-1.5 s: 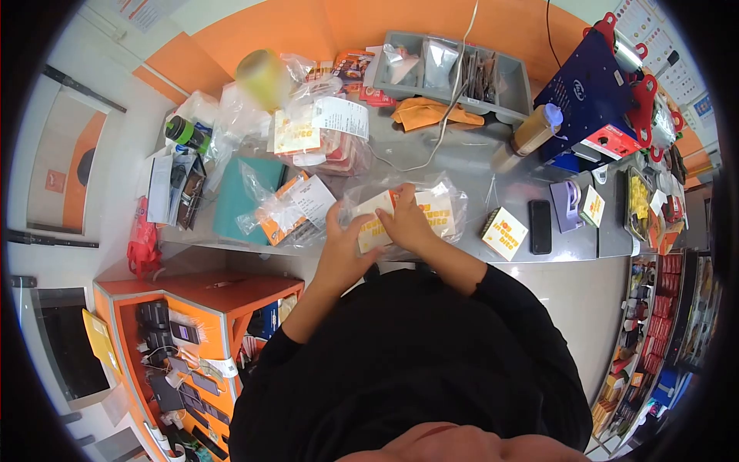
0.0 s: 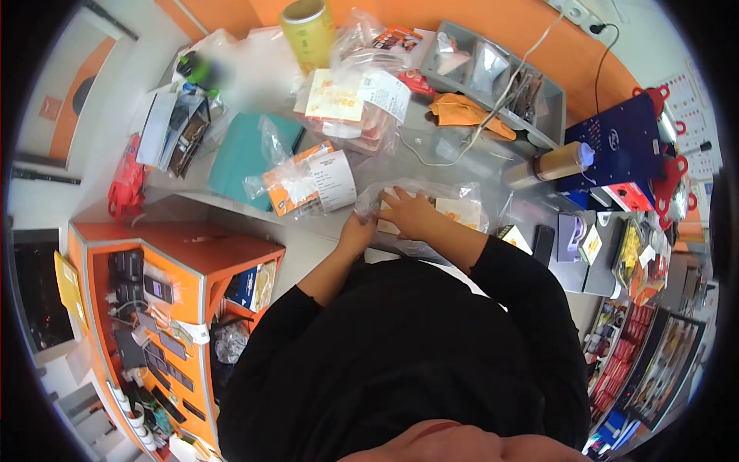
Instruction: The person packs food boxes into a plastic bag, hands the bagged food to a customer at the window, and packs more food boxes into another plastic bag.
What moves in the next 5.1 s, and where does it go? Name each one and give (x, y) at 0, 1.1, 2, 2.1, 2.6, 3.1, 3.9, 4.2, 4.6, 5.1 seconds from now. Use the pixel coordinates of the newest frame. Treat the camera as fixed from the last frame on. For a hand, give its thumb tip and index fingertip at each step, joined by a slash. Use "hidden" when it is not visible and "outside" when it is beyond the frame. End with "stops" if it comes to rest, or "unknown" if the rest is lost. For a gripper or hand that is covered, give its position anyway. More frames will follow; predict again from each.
clear plastic carrier bag: (425, 210) (455, 210) (463, 234) (478, 242) (498, 239) (478, 213) (448, 182) (448, 179) (436, 183) (443, 197)
white food box with yellow lettering: (395, 217) (414, 216) (430, 229) hidden hidden hidden hidden hidden hidden hidden
white food box with yellow lettering: (458, 214) (435, 217) (451, 230) (461, 233) (466, 229) (452, 211) (432, 190) (432, 189) (423, 191) (426, 201)
small translucent plastic bag: hidden hidden hidden hidden hidden (455, 49) (465, 32) (444, 54) (446, 62) (491, 61)
left hand: (374, 216)/(365, 206) (406, 229)/(404, 211) (403, 197)/(402, 170) (428, 208)/(429, 169) (399, 208)/(402, 161) (379, 226)/(380, 196) (360, 208)/(363, 186) (358, 198)/(360, 180) (351, 211)/(357, 190) (362, 210)/(367, 187)
right hand: (402, 231)/(383, 212) (443, 247)/(434, 187) (529, 245)/(528, 239) (540, 240)/(537, 239) (549, 204)/(547, 196) (454, 74)/(454, 64) (470, 13)/(467, 16) (444, 61)/(448, 61) (453, 60)/(456, 54) (489, 39)/(492, 33)

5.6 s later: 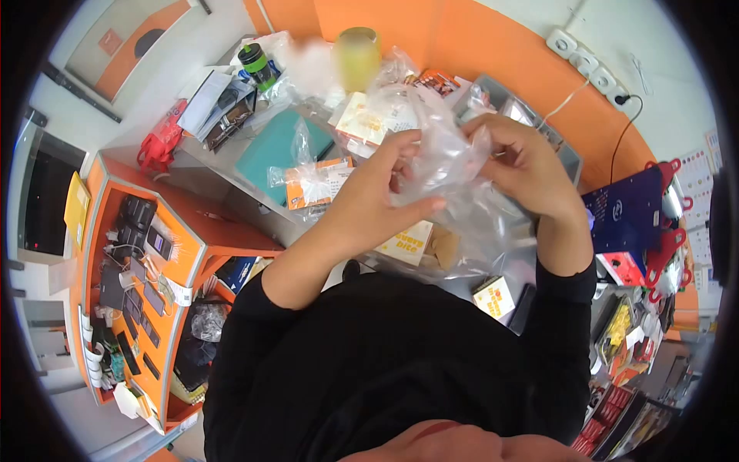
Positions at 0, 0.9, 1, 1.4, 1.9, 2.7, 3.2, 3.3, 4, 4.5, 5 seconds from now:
clear plastic carrier bag: (445, 245) (445, 245) (445, 245) (445, 245) (407, 246) (407, 251) (400, 246) (398, 244) (240, 407) (135, 408) (72, 351)
white food box with yellow lettering: (406, 240) (406, 240) (406, 240) (406, 240) (406, 240) (388, 245) (372, 243) (365, 245) (228, 421) (123, 422) (69, 345)
small translucent plastic bag: (439, 156) (446, 268) (453, 262) (419, 256) (377, 226) hidden hidden hidden hidden hidden hidden
left hand: (423, 193)/(417, 155) (426, 228)/(425, 199) (421, 227)/(421, 199) (379, 211)/(368, 182) (364, 247)/(374, 238) (361, 257)/(379, 237) (349, 222)/(365, 214) (339, 214)/(357, 202) (242, 362)/(229, 344) (138, 395)/(132, 389) unknown
right hand: (485, 162)/(474, 144) (445, 246)/(446, 228) (454, 233)/(457, 221) (448, 235)/(445, 221) (385, 242)/(383, 232) (402, 259)/(401, 266) (459, 297)/(468, 290) (478, 295)/(482, 286) (221, 349)/(202, 343) (179, 302)/(176, 291) (180, 277)/(183, 269)

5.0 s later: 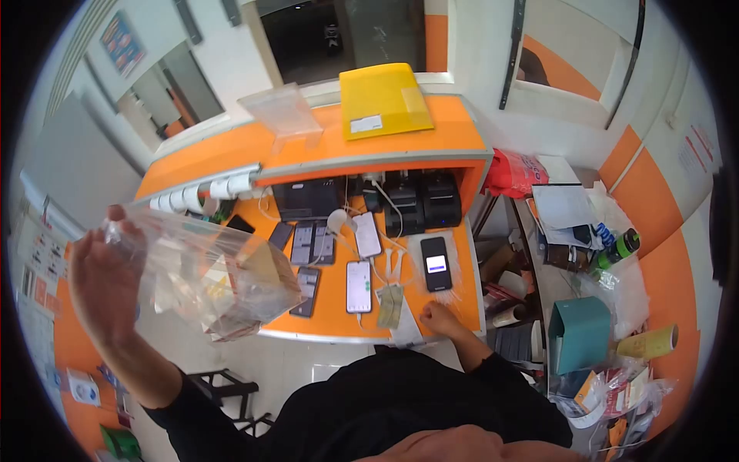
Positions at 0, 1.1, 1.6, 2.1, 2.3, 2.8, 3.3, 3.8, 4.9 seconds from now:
clear plastic carrier bag: (214, 275) hidden (346, 93) (326, 83) (329, 80) (325, 74) (327, 68) (331, 75) (330, 87)
white food box with yellow lettering: (231, 281) hidden (346, 109) (326, 102) (327, 99) (331, 94) (331, 91) (333, 96) (334, 107)
banknotes with paper receipt: (395, 312) hidden (420, 327) (490, 221) (486, 128) (380, 68) (372, 84) (366, 83) (348, 24)

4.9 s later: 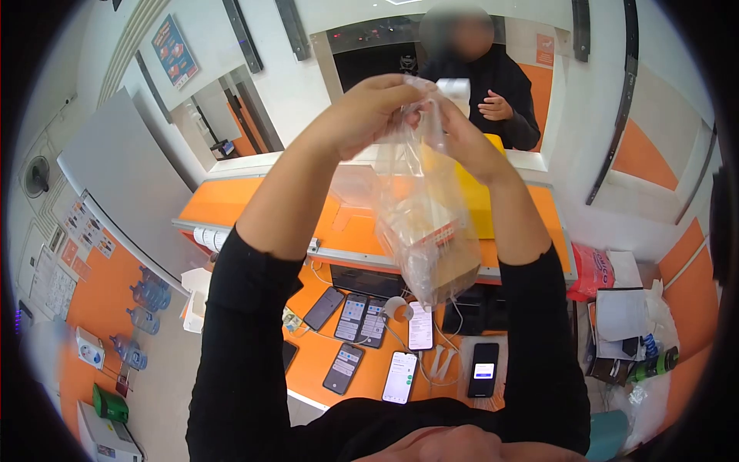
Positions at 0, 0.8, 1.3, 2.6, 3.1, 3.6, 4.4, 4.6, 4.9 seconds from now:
clear plastic carrier bag: (425, 208) (435, 119) (451, 117) hidden hidden hidden hidden hidden hidden
white food box with yellow lettering: (423, 225) (444, 157) (451, 133) hidden hidden hidden hidden hidden hidden
banknotes with paper receipt: (454, 95) (475, 95) hidden hidden hidden hidden hidden hidden hidden
left hand: (416, 85)/(430, 94) (448, 123)/(435, 91) (414, 256)/(418, 231) outside unknown
right hand: (431, 126)/(421, 101) (446, 42)/(445, 48) (459, 46)/(456, 51) outside unknown

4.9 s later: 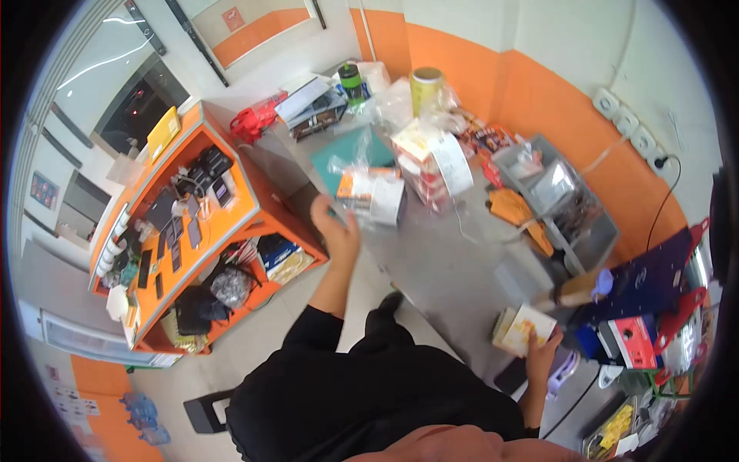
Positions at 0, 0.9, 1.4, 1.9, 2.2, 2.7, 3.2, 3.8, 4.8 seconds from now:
clear plastic carrier bag: hidden (374, 118) (376, 155) (444, 437) outside outside outside outside hidden
left hand: (351, 211)/(332, 198) (368, 104)/(367, 110) (335, 147)/(336, 150) (452, 422)/(467, 451) outside outside outside outside unknown
right hand: (535, 333)/(553, 325) (539, 323)/(556, 320) (443, 254)/(462, 238) (462, 444)/(464, 431) outside outside outside outside unknown

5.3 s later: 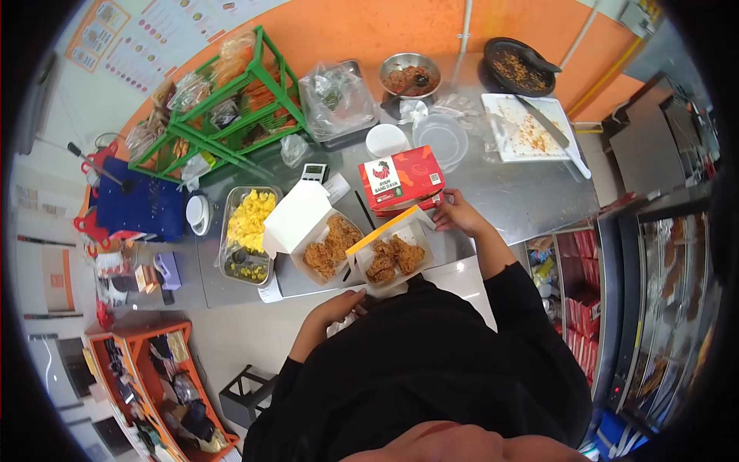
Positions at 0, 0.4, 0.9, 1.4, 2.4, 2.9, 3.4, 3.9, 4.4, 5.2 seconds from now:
clear plastic carrier bag: (342, 323) (359, 317) hidden hidden hidden hidden hidden hidden hidden hidden
red food box with rooster logo: (402, 179) (402, 180) (478, 196) (504, 210) (491, 208) stops
open yellow-edged box of fried chicken: (393, 256) (393, 255) (404, 255) (409, 218) (400, 205) stops
left hand: (364, 289)/(362, 300) (370, 283)/(378, 292) (371, 268)/(382, 275) (379, 237)/(394, 245) (422, 242)/(425, 251) (423, 241)/(424, 250) (422, 241)/(424, 251) (435, 253)/(434, 262) (431, 294)/(433, 298) (420, 342)/(415, 340)
right hand: (437, 201)/(440, 194) (439, 202)/(432, 192) (507, 220)/(499, 212) (532, 231)/(522, 226) unknown

